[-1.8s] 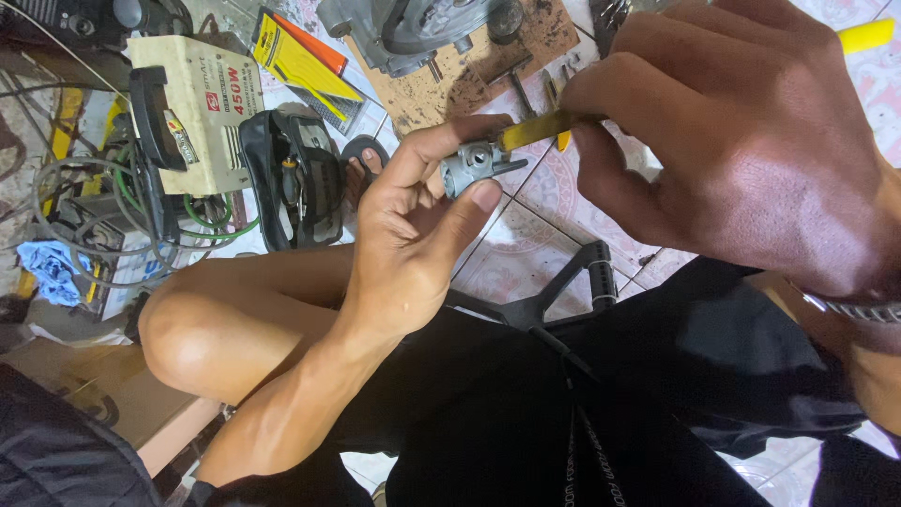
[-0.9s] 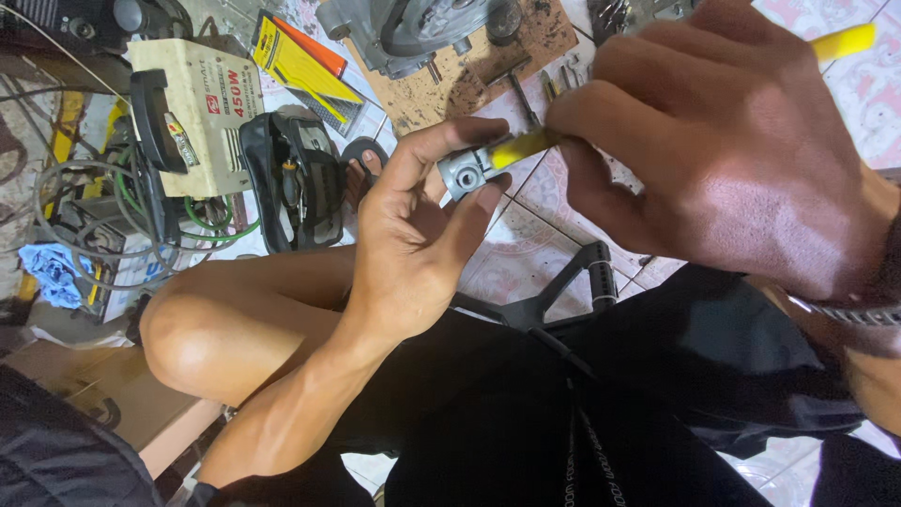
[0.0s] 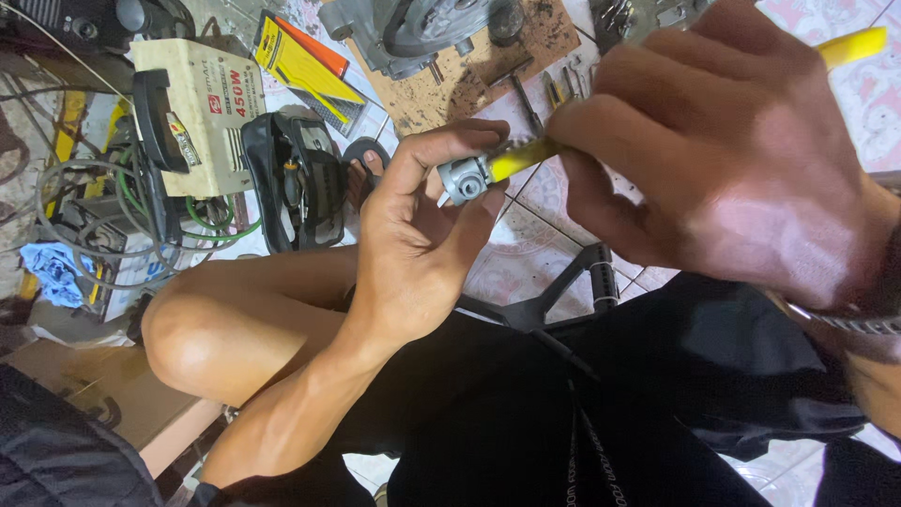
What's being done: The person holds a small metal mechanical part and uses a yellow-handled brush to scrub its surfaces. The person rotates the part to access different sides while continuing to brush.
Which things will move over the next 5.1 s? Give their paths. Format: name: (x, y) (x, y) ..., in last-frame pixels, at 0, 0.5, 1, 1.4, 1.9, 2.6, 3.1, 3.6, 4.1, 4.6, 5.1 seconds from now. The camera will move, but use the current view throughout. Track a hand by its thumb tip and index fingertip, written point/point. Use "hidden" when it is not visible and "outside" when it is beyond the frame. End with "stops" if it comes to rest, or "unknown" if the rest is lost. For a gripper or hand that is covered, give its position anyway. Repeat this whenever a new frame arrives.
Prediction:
right hand: (570, 127)/(582, 132) (577, 126)/(587, 140) (576, 132)/(591, 159) (579, 135)/(596, 153) (574, 128)/(595, 148) stops

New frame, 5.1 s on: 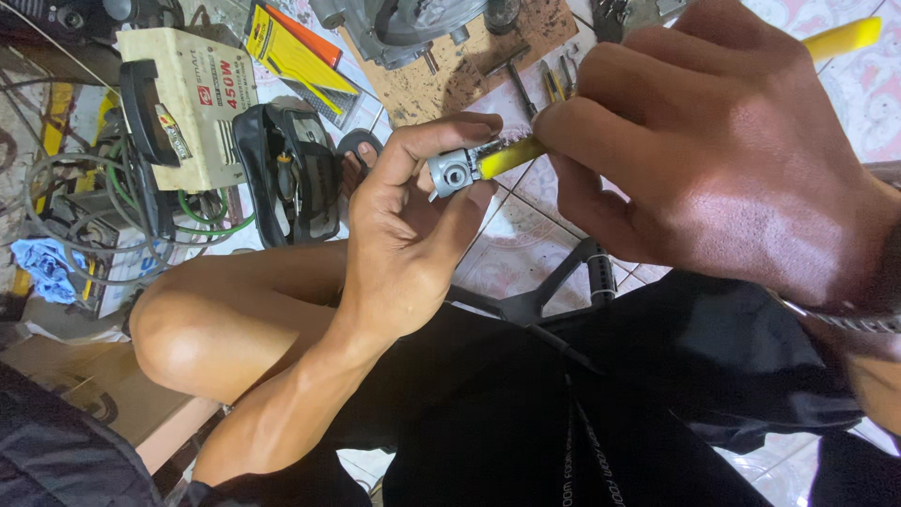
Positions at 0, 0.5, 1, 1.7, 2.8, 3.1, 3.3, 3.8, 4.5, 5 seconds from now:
right hand: (571, 108)/(586, 136) (566, 108)/(593, 145) (566, 110)/(592, 143) (560, 112)/(586, 131) (561, 117)/(574, 141) (554, 127)/(567, 136) (561, 112)/(573, 132) (560, 111)/(575, 125) (559, 118)/(572, 142) (562, 121)/(569, 143)

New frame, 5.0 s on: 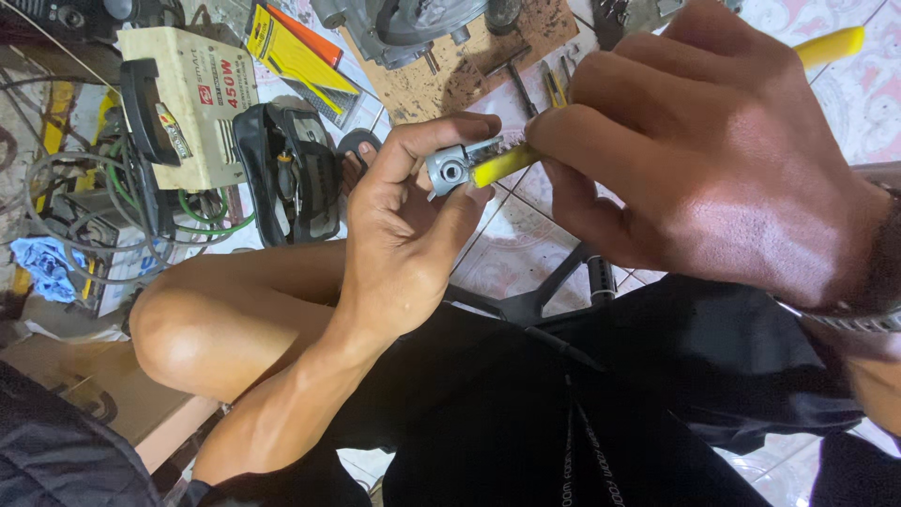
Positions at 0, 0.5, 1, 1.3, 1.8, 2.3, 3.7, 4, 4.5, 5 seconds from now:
yellow-handled brush: (669, 107) (668, 108) (667, 107) (671, 102) (664, 107) (665, 110) (669, 100) (680, 91) (666, 101) (663, 104)
left hand: (478, 183)/(480, 131) (476, 185)/(479, 129) (473, 180)/(477, 123) (480, 180)/(477, 123) (484, 177)/(480, 117) (484, 176)/(480, 117) (479, 173)/(472, 113) (484, 172)/(479, 115) (484, 177)/(482, 118) (490, 180)/(488, 123)
right hand: (564, 120)/(572, 141) (561, 125)/(572, 141) (562, 120)/(568, 138) (552, 110)/(575, 135) (547, 120)/(560, 130) (554, 122)/(563, 133) (553, 110)/(575, 131) (553, 106)/(566, 115) (556, 114)/(566, 125) (555, 115)/(558, 123)

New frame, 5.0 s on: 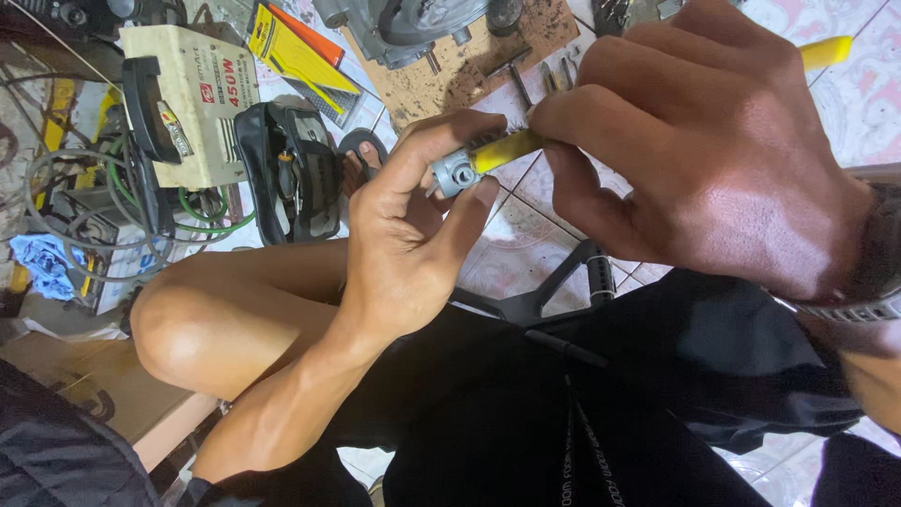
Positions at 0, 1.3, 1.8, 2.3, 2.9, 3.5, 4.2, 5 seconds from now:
yellow-handled brush: (663, 104) (659, 107) (648, 104) (636, 101) (641, 87) (648, 79) (645, 84) (622, 105)
right hand: (557, 115)/(560, 123) (556, 118)/(565, 129) (543, 125)/(548, 123) (533, 136)/(542, 129) (541, 127)/(540, 122) (541, 114)/(542, 114) (538, 120)/(544, 118) (521, 147)/(528, 139)

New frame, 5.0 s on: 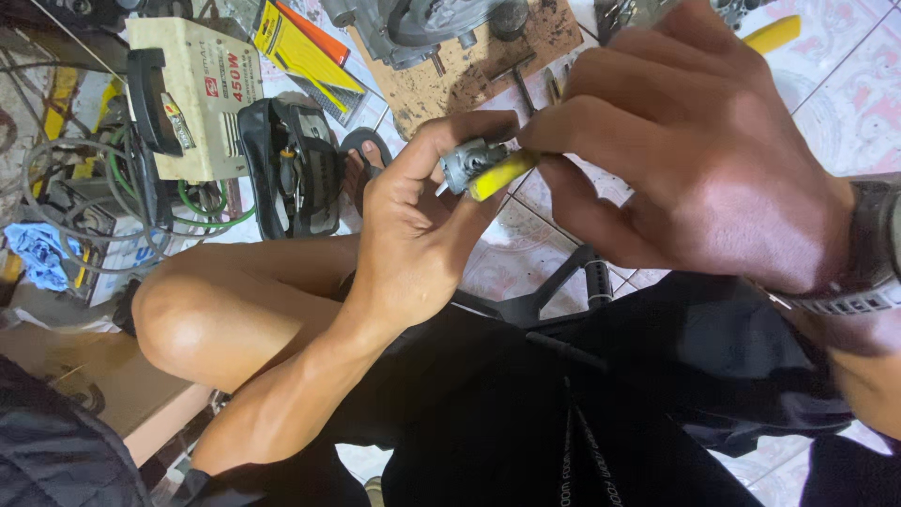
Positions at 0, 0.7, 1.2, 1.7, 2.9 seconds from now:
right hand: (535, 144)/(542, 137) (542, 146)/(540, 138) (543, 127)/(552, 124) (542, 127)/(552, 129) (538, 140)/(545, 133)

